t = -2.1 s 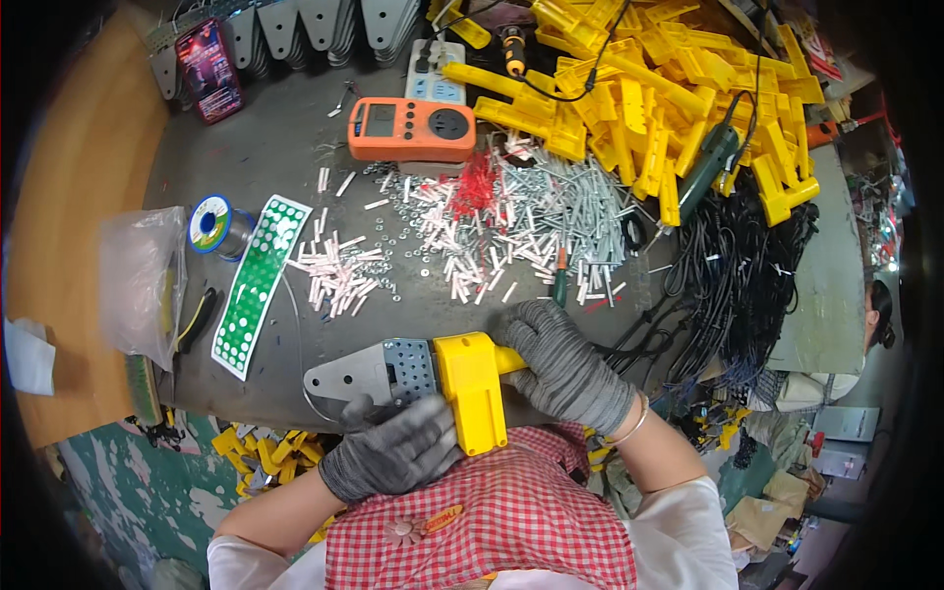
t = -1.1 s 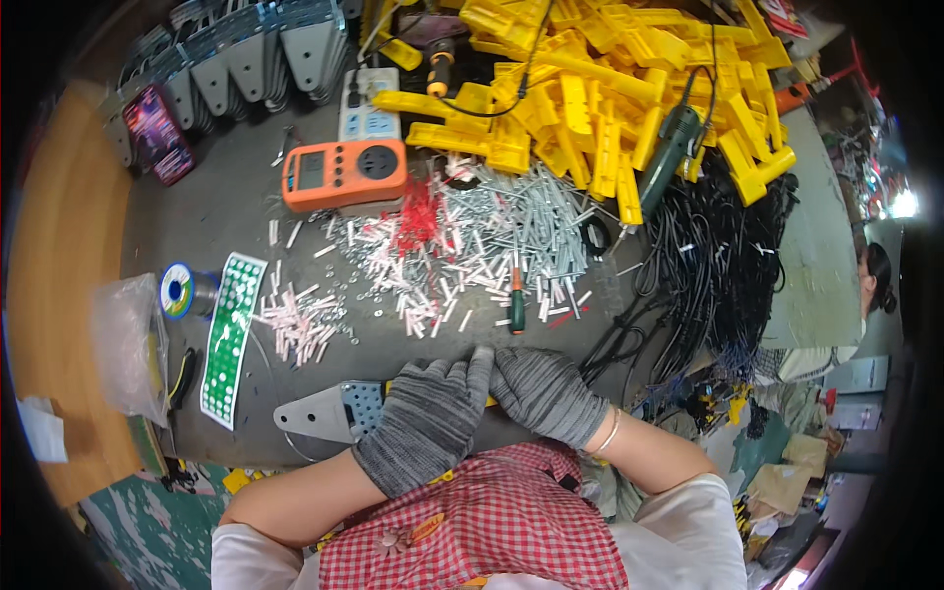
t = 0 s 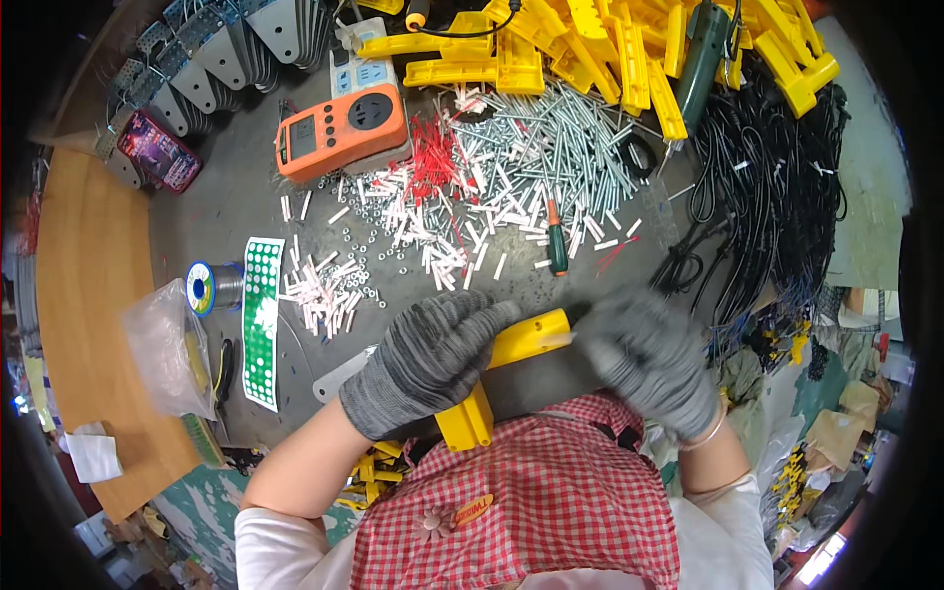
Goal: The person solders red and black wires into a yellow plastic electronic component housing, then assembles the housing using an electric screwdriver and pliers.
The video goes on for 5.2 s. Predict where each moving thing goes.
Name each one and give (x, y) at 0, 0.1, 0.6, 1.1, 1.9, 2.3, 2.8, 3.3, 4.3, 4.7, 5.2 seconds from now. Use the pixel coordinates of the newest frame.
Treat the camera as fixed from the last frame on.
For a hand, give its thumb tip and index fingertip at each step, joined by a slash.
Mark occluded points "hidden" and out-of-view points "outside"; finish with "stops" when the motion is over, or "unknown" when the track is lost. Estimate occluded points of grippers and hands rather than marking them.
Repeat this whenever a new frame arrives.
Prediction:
long silver screw: (561, 339) (511, 378) hidden hidden hidden hidden hidden hidden hidden hidden hidden
left hand: (480, 340)/(517, 306) (483, 346)/(524, 318) (505, 346)/(512, 312) (528, 361)/(520, 328) (472, 282)/(464, 261) (448, 250)/(443, 223) (417, 245)/(408, 223) (440, 429)/(447, 403) (420, 365)/(410, 331) (435, 344)/(467, 328) (464, 424)/(422, 360)
right hand: (592, 339)/(591, 320) (543, 382)/(535, 362) (519, 366)/(520, 357) (510, 413)/(504, 384) (504, 234)/(497, 218) (502, 231)/(496, 219) (479, 230)/(477, 222) (462, 327)/(447, 317) (512, 455)/(508, 446) (521, 463)/(510, 454) (529, 473)/(516, 465)

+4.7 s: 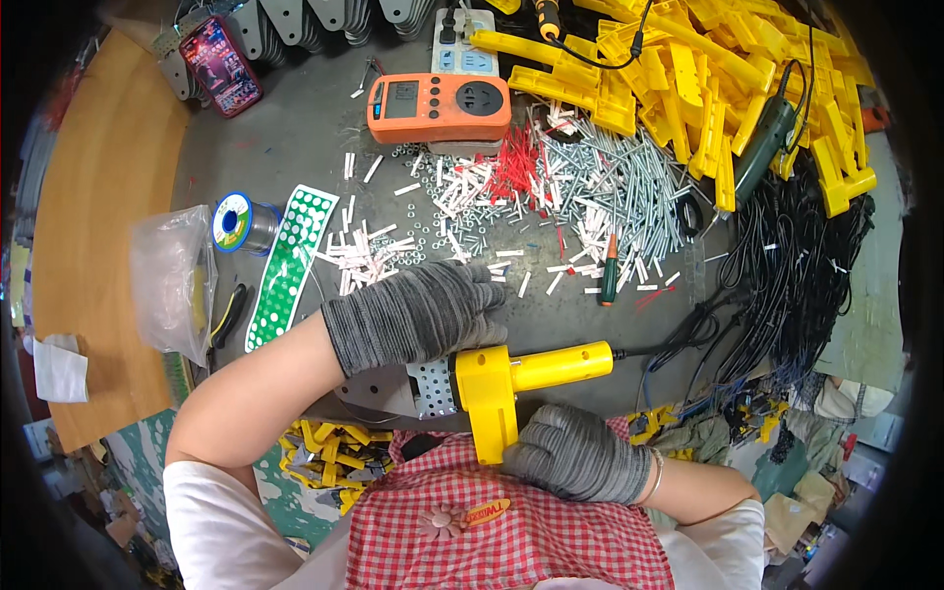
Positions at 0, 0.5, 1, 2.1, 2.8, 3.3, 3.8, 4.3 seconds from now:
yellow-housed tool with metal plate and cord: (485, 391) (492, 398) (496, 402) (497, 394) (496, 406) (512, 377) stops
dark green electric screwdriver: (763, 149) (763, 149) (763, 149) (763, 149) (763, 149) (770, 144) (785, 317) (749, 392)
left hand: (469, 341)/(504, 333) (485, 426)/(458, 355) (459, 354)/(482, 343) (430, 317)/(440, 286) (585, 371)/(587, 352) (542, 400)/(590, 339) (585, 372)/(583, 318) (585, 369)/(578, 321)
right hand: (524, 474)/(515, 464) (530, 485)/(520, 475) (531, 485)/(519, 476) (542, 255)/(540, 239) (590, 409)/(589, 391) (734, 172)/(783, 157) (709, 326)/(748, 271) (655, 387)/(661, 363)

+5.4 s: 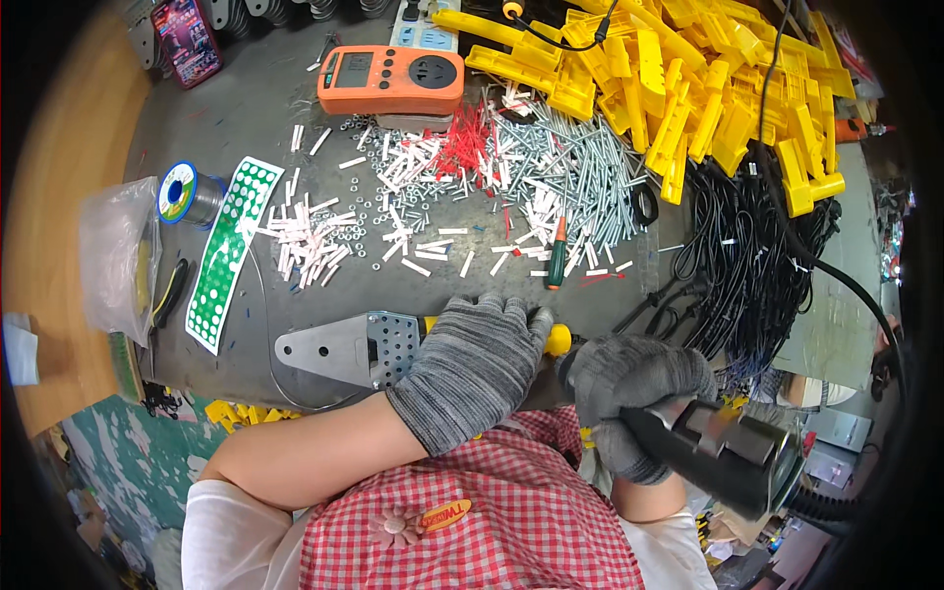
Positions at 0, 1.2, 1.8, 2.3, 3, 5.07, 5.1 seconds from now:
yellow-housed tool with metal plate and cord: (469, 363) (475, 332) (461, 330) (458, 352) (462, 353) (440, 360) (440, 359)
dark green electric screwdriver: (693, 435) (619, 541) (560, 573) (620, 420) (664, 292) (615, 292) (616, 292)
left hand: (538, 361)/(536, 312) (466, 337)/(445, 277) (440, 338)/(409, 273) (457, 351)/(447, 287) (360, 264)/(367, 251) (388, 347)/(386, 331) (389, 351)/(387, 332)
right hand: (647, 440)/(616, 399) (516, 476)/(502, 467) (469, 500)/(458, 495) (494, 321)/(509, 284) (702, 274)/(690, 260) (670, 289)/(659, 255) (668, 289)/(658, 257)

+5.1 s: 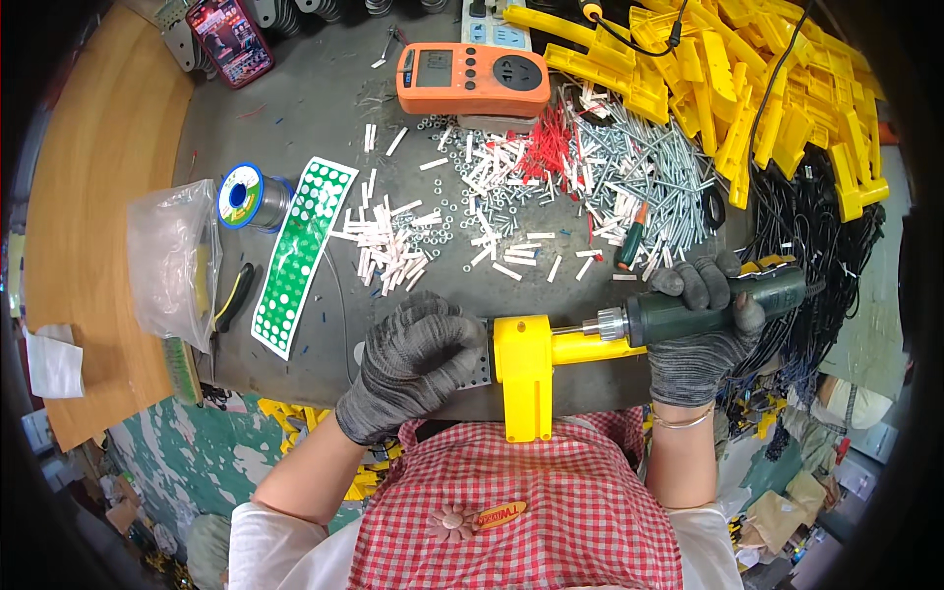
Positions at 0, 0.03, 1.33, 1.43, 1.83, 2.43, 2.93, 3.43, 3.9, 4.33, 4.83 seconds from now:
yellow-housed tool with metal plate and cord: (524, 363) (524, 363) (505, 367) stops
dark green electric screwdriver: (705, 305) (705, 305) (708, 312) (697, 311) (693, 296) (696, 317) (691, 298) (693, 315) (692, 318) (690, 356) (690, 356)
left hand: (473, 351)/(474, 336) (475, 355)/(476, 337) (454, 360)/(458, 330) (455, 356)/(457, 331) (457, 356)/(458, 332) (459, 357)/(459, 333) (454, 382)/(454, 341) (455, 366)/(465, 336) (462, 343)/(465, 313) (450, 278)/(450, 259) (447, 263)/(451, 244)
right hand: (748, 301)/(738, 267) (747, 302)/(737, 268) (751, 307)/(733, 270) (740, 298)/(728, 262) (773, 308)/(727, 251) (734, 316)/(725, 269) (781, 311)/(728, 253) (718, 318)/(723, 283) (716, 324)/(722, 277) (709, 370)/(725, 313) (713, 362)/(726, 307)

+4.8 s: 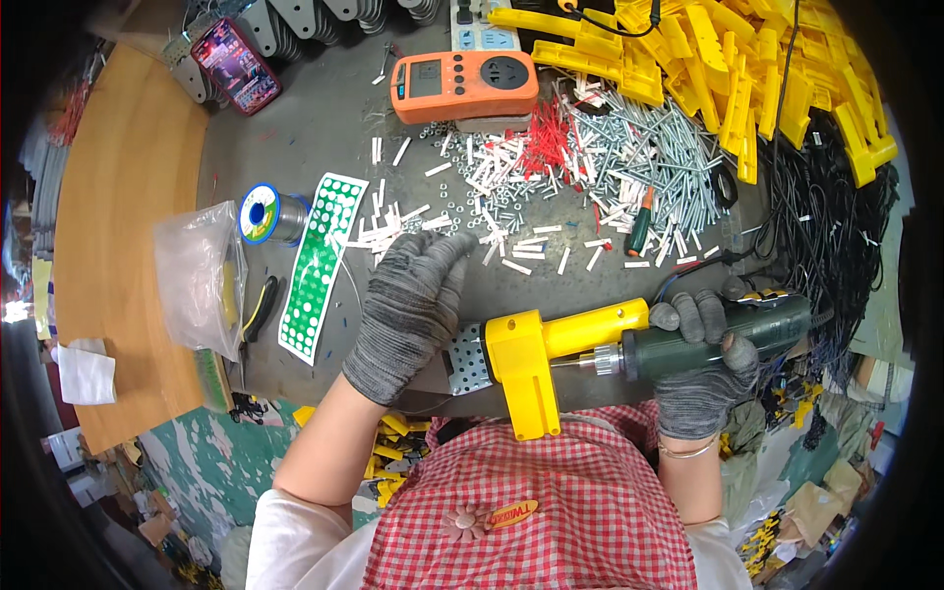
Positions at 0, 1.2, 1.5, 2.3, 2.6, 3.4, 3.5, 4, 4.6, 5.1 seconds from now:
yellow-housed tool with metal plate and cord: (519, 361) (522, 358) (522, 358) (521, 359) (521, 358) (520, 357) (509, 357) (493, 349) (431, 351) (406, 309)
dark green electric screwdriver: (705, 339) (703, 328) (701, 334) (699, 335) (700, 337) (713, 339) (727, 331) (808, 250) (814, 263) (814, 263)
green dot sticker sheet: (320, 265) (320, 265) (320, 265) (320, 265) (320, 265) (320, 265) (320, 265) (320, 265) (320, 265) (331, 248)
left hand: (459, 262)/(462, 244) (469, 371)/(462, 364) (455, 380)/(449, 362) (481, 386)/(476, 368) (487, 386)/(482, 368) (483, 389)/(483, 372) (478, 388)/(480, 371) (521, 420)/(550, 417) (378, 419)/(372, 384) (324, 326)/(292, 281)
right hand: (729, 343)/(739, 285) (733, 331)/(737, 277) (734, 336)/(738, 278) (735, 334)/(740, 285) (739, 341)/(741, 291) (738, 345)/(732, 296) (723, 342)/(714, 307) (793, 270)/(812, 246) (653, 306)/(643, 285) (514, 66)/(522, 42)

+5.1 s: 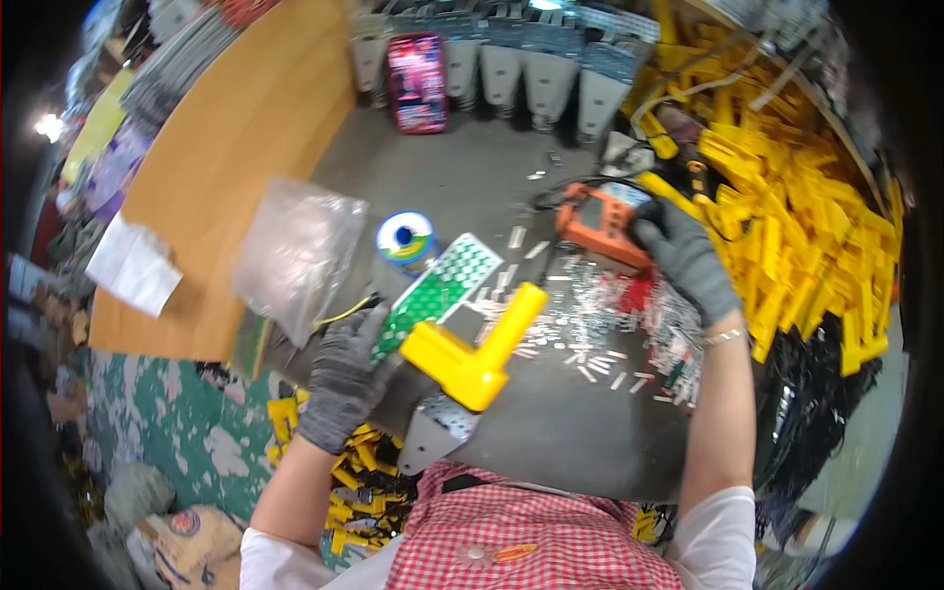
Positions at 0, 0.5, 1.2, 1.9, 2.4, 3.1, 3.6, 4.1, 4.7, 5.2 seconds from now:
yellow-housed tool with metal plate and cord: (469, 369) (469, 369) (469, 369) (468, 376) (442, 410) hidden hidden hidden hidden hidden
green dot sticker sheet: (432, 298) (410, 314) (415, 295) (431, 304) stops
black tape roll: (734, 354) (734, 354) (734, 354) (734, 354) (734, 354) (731, 353) (643, 441) (641, 447) (663, 420) hidden
gray metal heating plate with wires: hidden hidden hidden hidden hidden hidden (560, 69) (588, 127) (533, 411) (516, 414)
left hand: (390, 359)/(383, 309) (379, 381)/(374, 361) (386, 362)/(388, 342) (428, 372)/(425, 345) (489, 433)/(486, 364) (316, 514)/(312, 500) (489, 299)/(482, 276) (582, 159)/(617, 145) (601, 426)/(609, 406) (584, 449)/(593, 394)
right hand: (634, 227)/(644, 207) (407, 362)/(406, 347) (401, 350)/(404, 334) (545, 332)/(543, 306) (622, 284)/(616, 263) (719, 368)/(725, 356) (631, 470)/(634, 444) (619, 468)/(634, 448) (634, 436)/(640, 414) (654, 333)/(663, 314)

